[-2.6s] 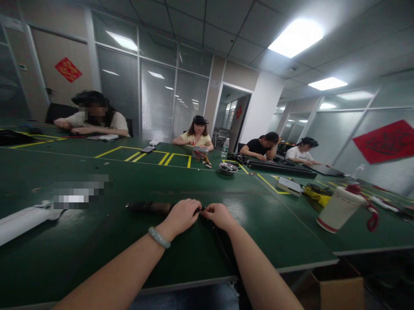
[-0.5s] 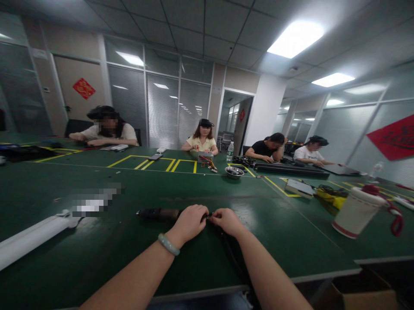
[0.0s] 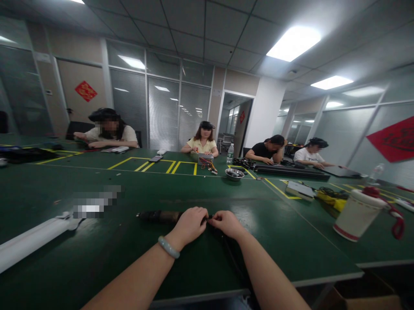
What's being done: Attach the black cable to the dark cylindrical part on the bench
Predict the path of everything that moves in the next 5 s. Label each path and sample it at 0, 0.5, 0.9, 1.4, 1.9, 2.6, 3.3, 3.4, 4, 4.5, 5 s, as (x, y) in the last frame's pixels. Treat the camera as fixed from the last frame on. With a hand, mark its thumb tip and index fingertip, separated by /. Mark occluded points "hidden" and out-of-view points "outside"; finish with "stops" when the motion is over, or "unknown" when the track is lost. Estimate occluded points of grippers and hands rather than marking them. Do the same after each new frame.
right hand: (211, 222)/(213, 225) (211, 222)/(213, 225) (212, 224)/(213, 225) (212, 223)/(213, 225) (212, 219)/(214, 226) (214, 216)/(214, 225) (228, 203)/(225, 205) (225, 206)/(224, 208) (213, 224)/(213, 225) stops

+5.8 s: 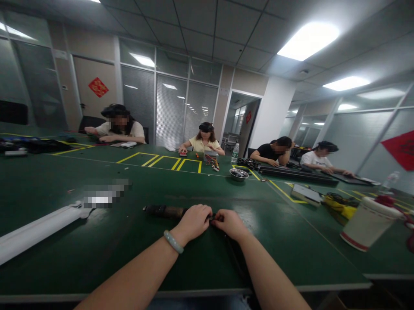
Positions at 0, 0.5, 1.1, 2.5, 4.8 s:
dark cylindrical electric tool: (176, 212) (175, 212) (176, 212) (176, 213) (307, 223)
right hand: (214, 223)/(216, 222) (214, 222)/(216, 222) (215, 221)/(216, 222) (213, 221)/(215, 219) (326, 242)/(331, 248)

